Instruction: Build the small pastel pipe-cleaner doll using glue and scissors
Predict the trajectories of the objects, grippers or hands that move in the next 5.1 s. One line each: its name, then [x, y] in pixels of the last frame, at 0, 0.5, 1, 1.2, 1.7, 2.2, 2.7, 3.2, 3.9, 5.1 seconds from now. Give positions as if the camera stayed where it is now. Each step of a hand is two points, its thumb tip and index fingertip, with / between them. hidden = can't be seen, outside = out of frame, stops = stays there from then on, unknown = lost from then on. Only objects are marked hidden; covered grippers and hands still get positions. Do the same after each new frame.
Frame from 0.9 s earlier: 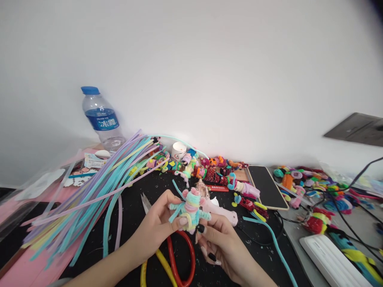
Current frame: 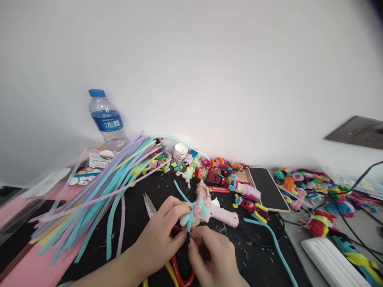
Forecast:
pastel pipe-cleaner doll: [196, 214] [195, 214] [196, 214] [195, 214] [195, 214] [196, 219] [184, 195] [180, 186] [185, 197] [184, 195]
pink hot glue gun: [217, 211] [217, 211] [217, 211] [217, 211] [217, 211] [217, 211] [213, 210] [220, 202] [214, 218] [212, 219]
left hand: [181, 224]/[194, 214] [182, 225]/[193, 214] [184, 224]/[194, 213] [184, 222]/[193, 212] [185, 224]/[192, 217] [187, 229]/[196, 221] [183, 205]/[178, 194] [180, 197]/[176, 186] [182, 208]/[182, 195] [180, 207]/[181, 194]
right hand: [194, 240]/[191, 248] [195, 242]/[192, 249] [199, 246]/[201, 256] [199, 246]/[203, 256] [201, 245]/[204, 255] [212, 229]/[208, 233] [226, 214]/[222, 193] [222, 211]/[219, 197] [211, 228]/[210, 230] [209, 230]/[212, 235]

